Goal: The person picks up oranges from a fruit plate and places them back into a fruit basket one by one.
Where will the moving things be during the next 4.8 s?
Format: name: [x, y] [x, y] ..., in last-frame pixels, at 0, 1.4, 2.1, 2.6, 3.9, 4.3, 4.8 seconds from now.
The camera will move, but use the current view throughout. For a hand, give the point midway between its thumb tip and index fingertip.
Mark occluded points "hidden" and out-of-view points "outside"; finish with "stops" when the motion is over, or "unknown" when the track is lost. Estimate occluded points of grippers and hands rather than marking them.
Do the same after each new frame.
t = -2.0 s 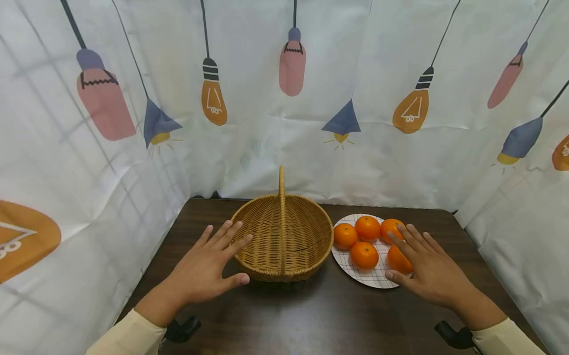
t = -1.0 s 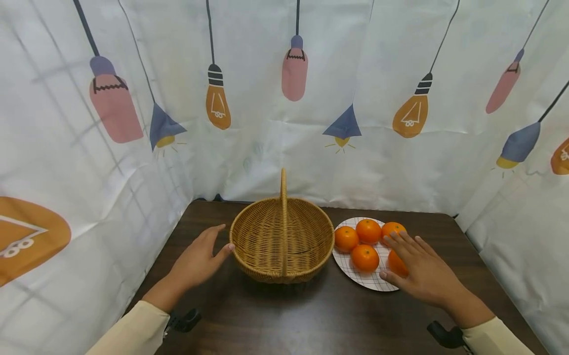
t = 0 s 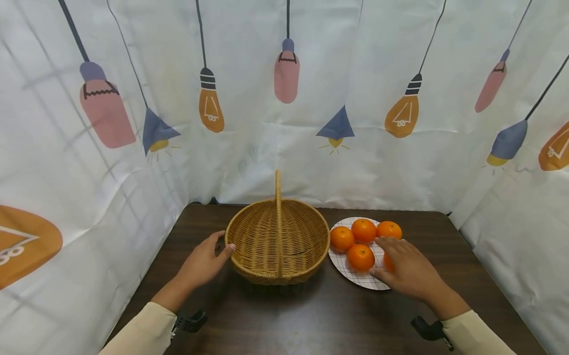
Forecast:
orange: [360, 257] [360, 257] [361, 258] [361, 257] [358, 244] [350, 240] [345, 236]
right hand: [366, 258] [356, 259] [353, 261] [351, 261] [348, 245] [342, 240] [336, 235]

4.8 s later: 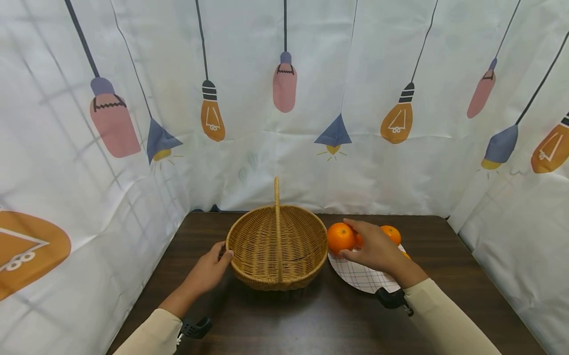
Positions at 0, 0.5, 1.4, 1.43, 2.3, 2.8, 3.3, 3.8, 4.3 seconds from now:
orange: [340, 238] [335, 236] [324, 236] [324, 236] [318, 241] [312, 252] [269, 264] stops
right hand: [335, 239] [329, 237] [316, 236] [315, 236] [308, 239] [307, 240] [311, 241] [316, 245] [325, 246]

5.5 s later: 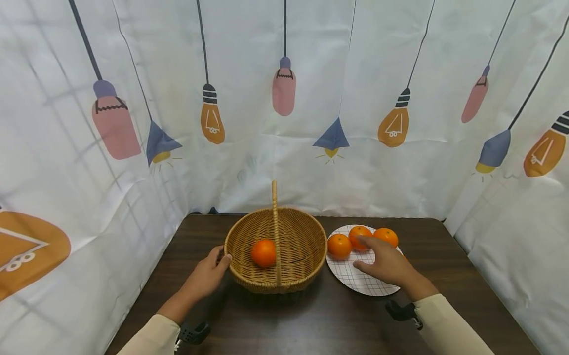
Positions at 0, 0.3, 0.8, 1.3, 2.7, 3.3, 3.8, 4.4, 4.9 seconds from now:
right hand: [349, 253] [356, 255] [366, 257] [373, 257] [390, 264] [390, 266] [389, 267] [387, 268] [382, 264]

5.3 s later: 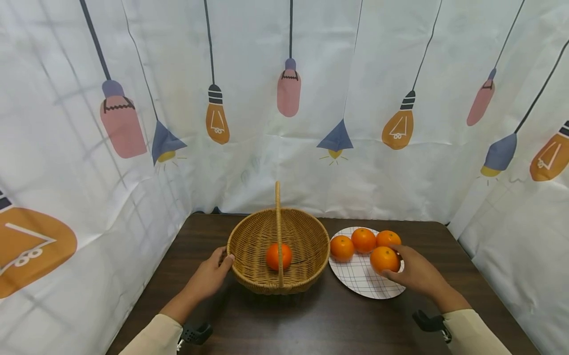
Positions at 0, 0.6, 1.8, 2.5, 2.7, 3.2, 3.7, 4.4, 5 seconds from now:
orange: [384, 260] [375, 256] [356, 248] [345, 243] [344, 242] [335, 239] [328, 238] [318, 241] [293, 269]
right hand: [379, 263] [369, 257] [349, 248] [341, 243] [339, 242] [330, 239] [323, 236] [311, 239] [311, 241]

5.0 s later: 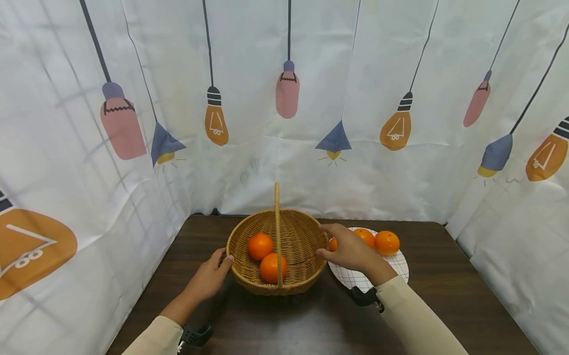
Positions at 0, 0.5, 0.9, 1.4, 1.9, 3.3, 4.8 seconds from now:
orange: [336, 247] [336, 247] [336, 247] [336, 247] [336, 247] [341, 249] [343, 256]
right hand: [310, 241] [318, 244] [327, 246] [336, 250] [338, 251] [333, 248] [334, 257]

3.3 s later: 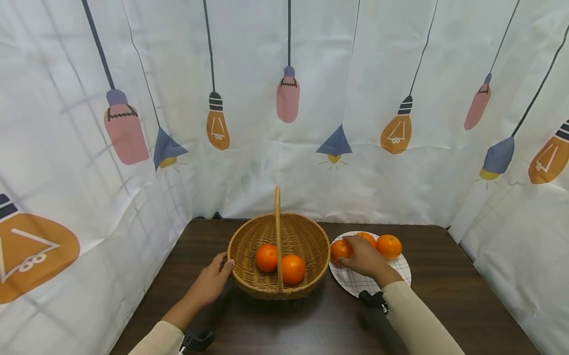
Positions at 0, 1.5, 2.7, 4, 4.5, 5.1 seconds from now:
orange: [341, 252] [343, 259] [346, 242] [325, 234] [317, 237] [314, 242]
right hand: [334, 251] [335, 261] [339, 243] [317, 235] [307, 239] [306, 241]

